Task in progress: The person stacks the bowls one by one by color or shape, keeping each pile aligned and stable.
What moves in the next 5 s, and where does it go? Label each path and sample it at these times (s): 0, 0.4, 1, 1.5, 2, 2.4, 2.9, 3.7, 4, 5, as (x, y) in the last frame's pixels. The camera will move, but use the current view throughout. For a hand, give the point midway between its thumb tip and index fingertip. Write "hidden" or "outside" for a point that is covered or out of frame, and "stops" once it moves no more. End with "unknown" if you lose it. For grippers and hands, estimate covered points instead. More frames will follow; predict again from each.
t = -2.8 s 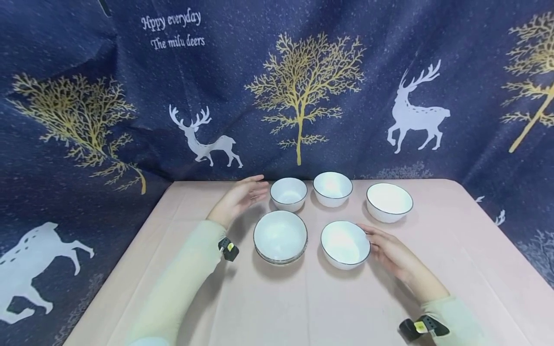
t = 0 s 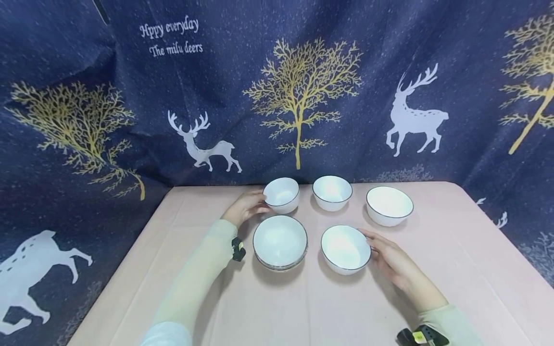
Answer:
white bowl with dark rim: (281, 195) (277, 193) (275, 189) (280, 185) (290, 189) (304, 195) (314, 203) (337, 217) (342, 224) (348, 236)
left hand: (266, 196) (262, 194) (259, 190) (263, 185) (272, 187) (284, 193) (295, 200) (315, 211) (320, 219) (324, 232)

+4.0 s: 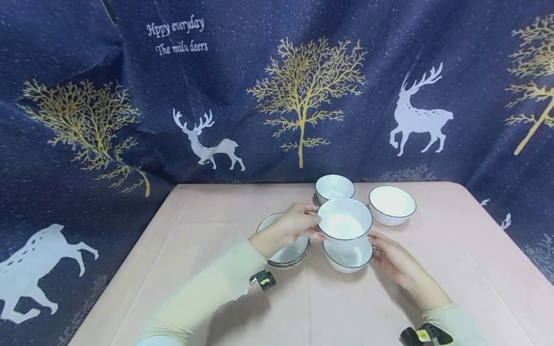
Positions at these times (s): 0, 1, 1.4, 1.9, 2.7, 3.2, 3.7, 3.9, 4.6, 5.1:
white bowl with dark rim: (345, 223) (350, 235) (353, 237) (353, 238) (351, 241) stops
left hand: (322, 217) (326, 230) (329, 230) (329, 234) (333, 239) (328, 243) (326, 248) stops

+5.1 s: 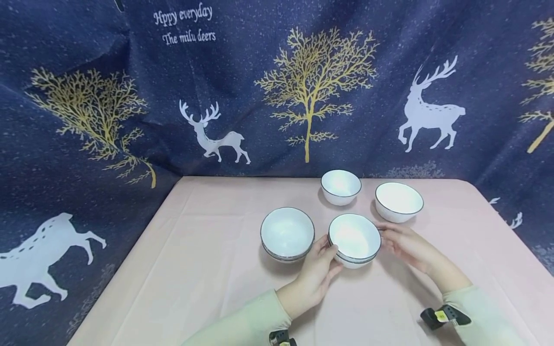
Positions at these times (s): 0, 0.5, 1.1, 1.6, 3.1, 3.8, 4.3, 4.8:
right hand: (376, 228) (402, 202) (430, 190) (434, 193) (418, 204) (417, 202) (419, 201) (423, 199)

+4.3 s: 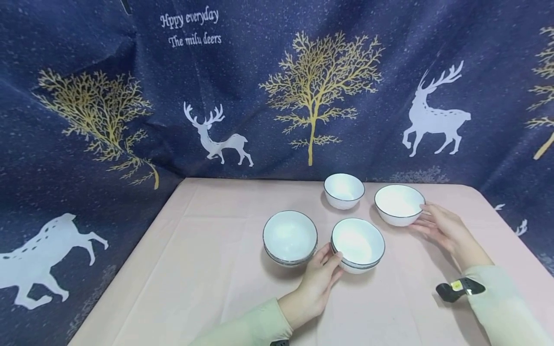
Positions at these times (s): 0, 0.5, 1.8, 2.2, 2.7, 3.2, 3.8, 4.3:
white bowl with dark rim: (399, 205) (404, 202) (385, 211) (380, 217) (367, 223) (359, 228) (358, 231) (361, 234)
right hand: (424, 206) (428, 204) (412, 210) (404, 214) (394, 216) (387, 221) stops

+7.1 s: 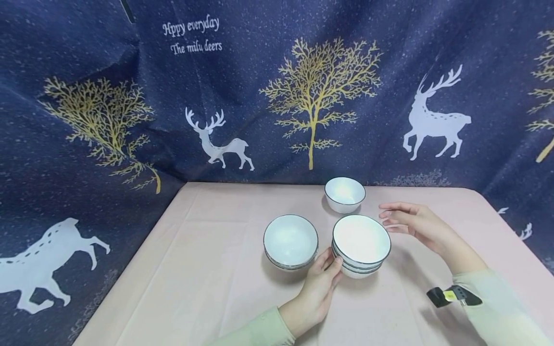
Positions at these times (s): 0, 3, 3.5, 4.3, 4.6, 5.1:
white bowl with dark rim: (345, 194) hidden (343, 194) (359, 191) (363, 191) (369, 192)

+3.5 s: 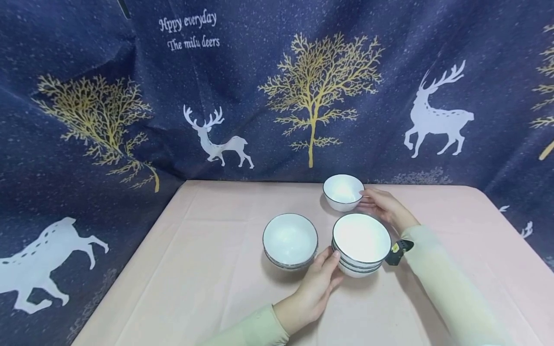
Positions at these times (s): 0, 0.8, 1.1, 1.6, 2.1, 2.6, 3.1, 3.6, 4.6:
white bowl with dark rim: (344, 192) (359, 189) (364, 189) (370, 190) (375, 191) (377, 194) (382, 192) (384, 195) (374, 209)
right hand: (361, 191) (379, 187) (383, 188) (388, 189) (396, 190) (398, 193) (404, 194) (408, 196) (398, 204)

